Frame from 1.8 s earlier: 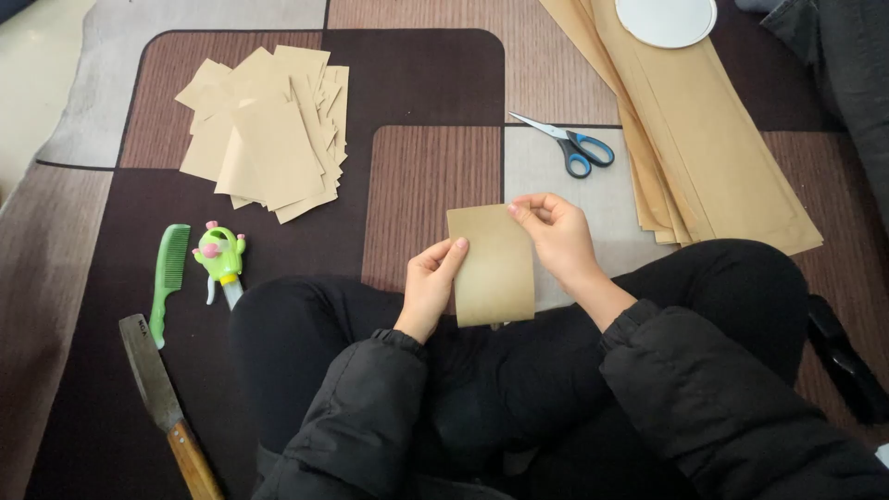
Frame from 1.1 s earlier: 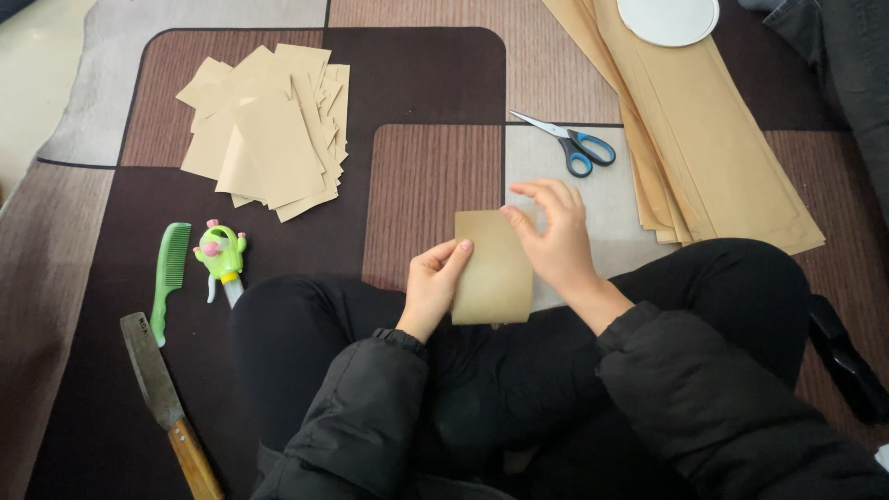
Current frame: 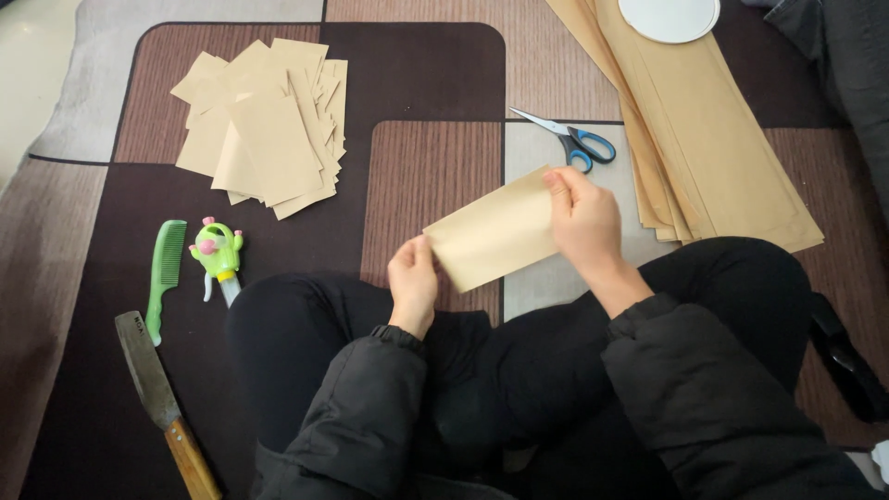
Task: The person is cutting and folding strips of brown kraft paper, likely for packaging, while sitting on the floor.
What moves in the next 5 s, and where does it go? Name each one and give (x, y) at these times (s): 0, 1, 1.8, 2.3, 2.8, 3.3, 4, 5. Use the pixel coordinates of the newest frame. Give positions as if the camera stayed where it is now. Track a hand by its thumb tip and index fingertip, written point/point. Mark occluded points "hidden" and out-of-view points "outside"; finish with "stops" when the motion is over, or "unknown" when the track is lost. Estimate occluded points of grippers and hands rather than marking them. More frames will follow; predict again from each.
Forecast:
short kraft paper strip: (495, 232) (484, 230) (493, 222) (497, 248) (498, 280) (498, 287) (494, 279) (527, 204)
left hand: (422, 239)/(435, 241) (412, 223)/(434, 245) (426, 231)/(428, 217) (450, 235)/(450, 240) (470, 250)/(475, 240) (472, 254)/(473, 256) (452, 254)/(454, 254) (438, 249)/(442, 243)
right hand: (548, 173)/(541, 185) (548, 177)/(536, 186) (563, 172)/(551, 178) (537, 191)/(555, 165) (484, 235)/(489, 236) (484, 240)/(486, 240) (521, 196)/(521, 198) (564, 165)/(561, 174)

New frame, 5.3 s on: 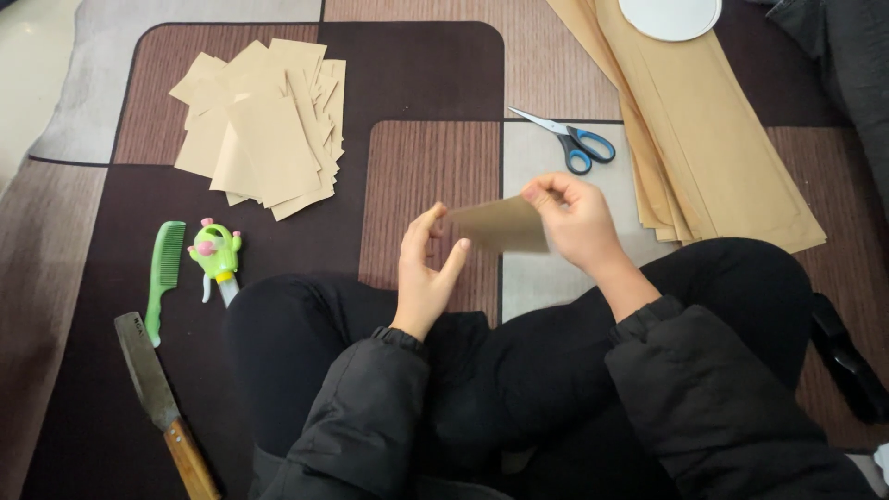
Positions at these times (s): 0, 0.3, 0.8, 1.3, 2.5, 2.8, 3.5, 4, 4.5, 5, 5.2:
short kraft paper strip: (497, 225) (482, 239) (494, 245) (513, 255) (390, 223) (366, 221) (387, 215) stops
blue and black scissors: (569, 135) (569, 135) (569, 135) (569, 135) (535, 211) (505, 303) (436, 282) (430, 278) stops
left hand: (464, 244)/(442, 206) (433, 228)/(440, 232) (424, 245)/(415, 206) (460, 256)/(460, 251) (424, 225)/(396, 222) (400, 224)/(389, 220) (434, 222)/(406, 211) (440, 224)/(413, 211) stops
right hand: (524, 188)/(522, 194) (506, 207)/(500, 204) (510, 211)/(532, 236) (593, 134)/(544, 189) (531, 208)/(543, 203) (539, 321)/(513, 297) (473, 280)/(470, 287) (470, 275)/(470, 289) (469, 272)/(466, 288) (456, 278)/(459, 287) (457, 280)/(459, 286)

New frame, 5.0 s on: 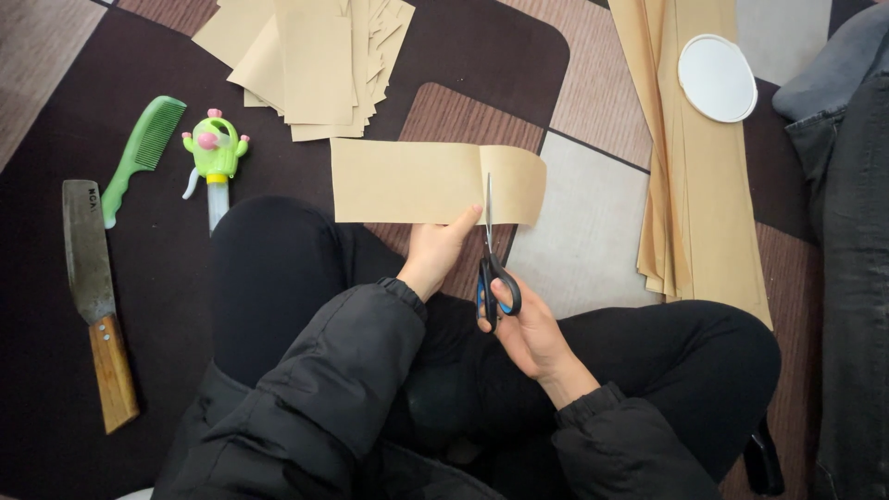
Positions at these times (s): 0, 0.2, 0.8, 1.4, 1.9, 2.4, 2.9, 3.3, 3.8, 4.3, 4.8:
left hand: (482, 213)/(454, 192) (482, 212)/(455, 191) (481, 210)/(452, 191) (477, 204)/(447, 193) (472, 206)/(463, 207) (477, 211)/(466, 204) (488, 225)/(468, 204) (488, 223)/(466, 205) (490, 229)/(466, 206) (493, 228)/(469, 208) (498, 232)/(473, 211)
right hand: (492, 274)/(490, 284) (491, 276)/(488, 283) (490, 282)/(480, 272) (485, 286)/(479, 270) (484, 286)/(477, 270) (489, 283)/(482, 271) (491, 278)/(485, 272) (490, 279)/(484, 270) (494, 275)/(489, 270) stops

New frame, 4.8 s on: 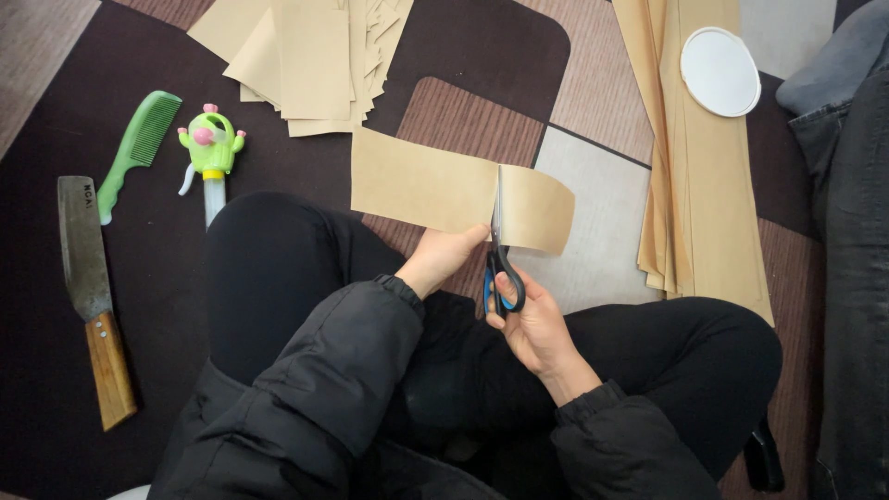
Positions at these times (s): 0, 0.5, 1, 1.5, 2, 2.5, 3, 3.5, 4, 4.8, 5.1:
short kraft paper strip: (451, 190) (451, 192) (390, 174) (457, 127) (491, 234) (504, 216) (496, 221) (463, 78) (317, 32) stops
small kraft paper piece: hidden hidden (511, 210) (509, 202) (509, 202) (509, 202) (507, 223) (465, 84) hidden hidden hidden
blue and black scissors: (496, 257) (497, 257) (478, 266) (650, 205) (653, 193) (627, 224) (620, 243) (621, 256) (587, 257) stops
left hand: (501, 229)/(475, 208) (498, 233)/(478, 207) (472, 218)/(444, 197) (444, 211)/(436, 195) (435, 187)/(444, 175) (451, 188)/(443, 162) (437, 189)/(431, 181) (385, 99)/(373, 102) (367, 145)/(357, 125) (443, 245)/(450, 238) (451, 240)/(454, 231)
right hand: (498, 272)/(493, 271) (497, 272)/(495, 275) (482, 280)/(477, 279) (633, 230)/(648, 206) (647, 225)/(661, 199) (625, 252)/(630, 223) (621, 259)/(631, 241) (614, 265)/(636, 253) (591, 272)/(597, 276) (689, 249)/(685, 253) (641, 216)/(632, 215)

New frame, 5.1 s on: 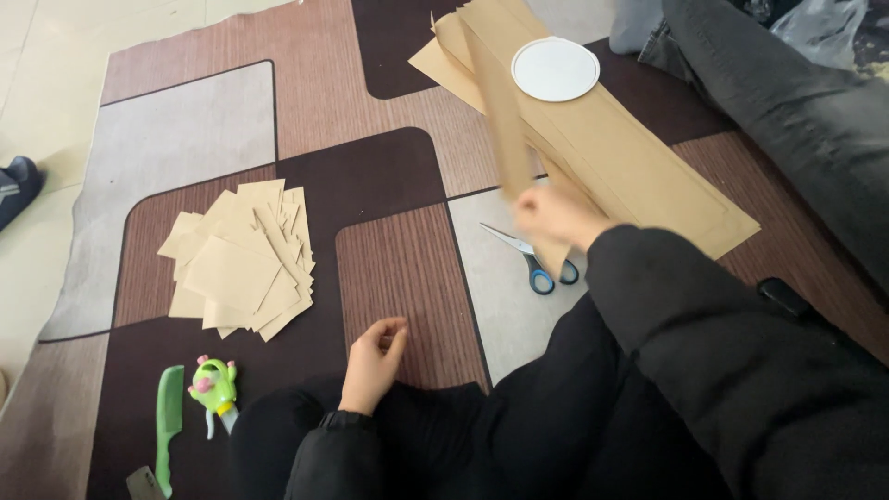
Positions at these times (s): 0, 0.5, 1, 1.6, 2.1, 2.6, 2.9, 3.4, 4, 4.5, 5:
long kraft paper strip: (511, 150) (472, 292) (461, 283) (444, 278) (434, 275) (432, 271) (433, 270) (433, 275) (407, 290) (398, 304) (399, 301)
left hand: (401, 337)/(403, 327) (418, 358)/(435, 346) (402, 332)/(404, 335) (380, 318)/(375, 311) (366, 307)/(362, 302) (375, 317)/(367, 319) (382, 312)/(369, 318) (378, 312)/(367, 313) (418, 274)/(398, 240) (432, 270)/(432, 266) (432, 264)/(430, 263)
right hand: (520, 218)/(522, 217) (492, 380)/(461, 374) (532, 178)/(544, 186) (486, 235)/(495, 222) (479, 236)/(489, 231) (479, 194)/(483, 183) (474, 191)/(476, 180) (475, 202)/(484, 195) (456, 260)/(452, 246) (452, 270)/(441, 257) (455, 264)/(446, 256)

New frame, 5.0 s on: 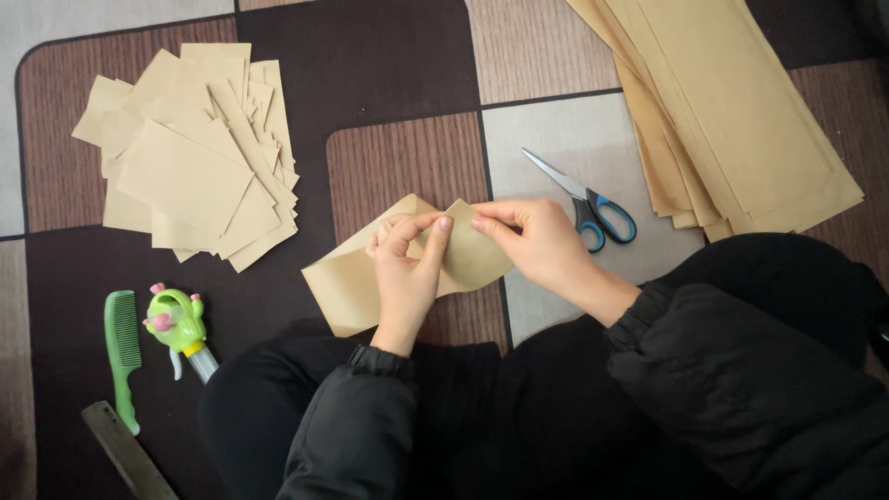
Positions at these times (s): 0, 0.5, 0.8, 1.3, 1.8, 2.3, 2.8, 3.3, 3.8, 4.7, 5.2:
long kraft paper strip: (403, 264) (406, 259) (417, 227) (398, 229) (387, 248) (388, 246) (388, 246) (392, 246) (402, 243) stops
left hand: (448, 220)/(446, 216) (471, 249)/(459, 203) (474, 258)/(472, 229) (471, 271)/(482, 240) (480, 261)/(481, 226) (486, 258)/(480, 224) (485, 258)/(480, 225) (486, 255)/(468, 222) (436, 246)/(405, 219) (372, 239)/(334, 220) (340, 246)/(306, 231)
right hand: (479, 224)/(468, 209) (498, 203)/(499, 201) (530, 183)/(531, 181) (515, 195)/(518, 192) (500, 198)/(502, 192) (501, 198)/(502, 193) (502, 203)/(503, 198) (507, 203)/(508, 200) (510, 205)/(511, 200) (512, 205)/(514, 200) (519, 204)/(519, 200)

